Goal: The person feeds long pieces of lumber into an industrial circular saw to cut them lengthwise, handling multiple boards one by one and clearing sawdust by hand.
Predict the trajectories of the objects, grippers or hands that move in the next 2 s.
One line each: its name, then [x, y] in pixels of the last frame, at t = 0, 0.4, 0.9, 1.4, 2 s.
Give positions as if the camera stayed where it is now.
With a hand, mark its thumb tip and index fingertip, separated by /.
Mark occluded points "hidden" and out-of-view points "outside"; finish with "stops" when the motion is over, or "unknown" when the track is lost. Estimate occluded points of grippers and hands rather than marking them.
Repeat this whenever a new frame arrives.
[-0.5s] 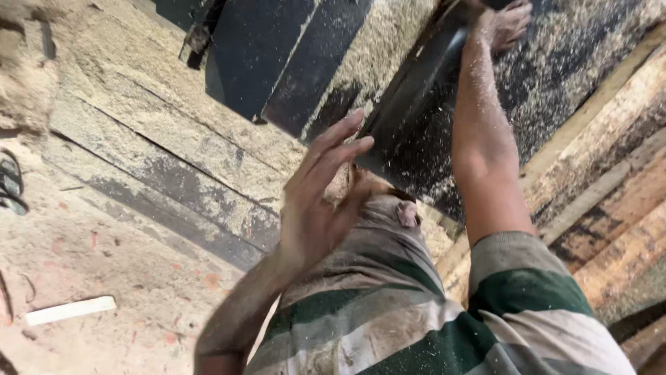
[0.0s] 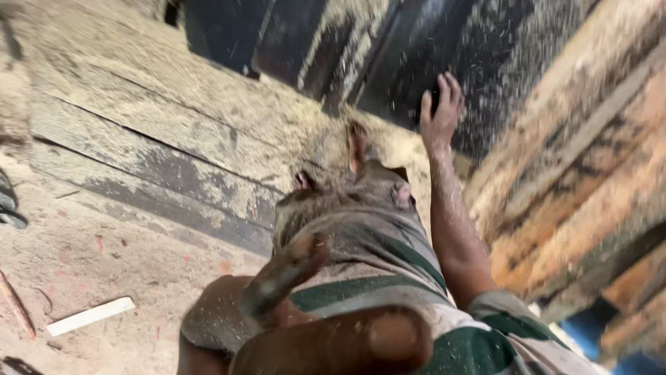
long pale wooden board: hidden [423, 125] [375, 146] [387, 71] outside
left hand: [366, 256]/[356, 197] [364, 242]/[354, 222] [333, 247]/[330, 230] [341, 182]/[333, 183] [400, 42]/[402, 2]
right hand: [432, 87]/[445, 71] [446, 95]/[474, 84] [345, 171]/[379, 160] [360, 103]/[382, 98] [414, 12]/[436, 10]

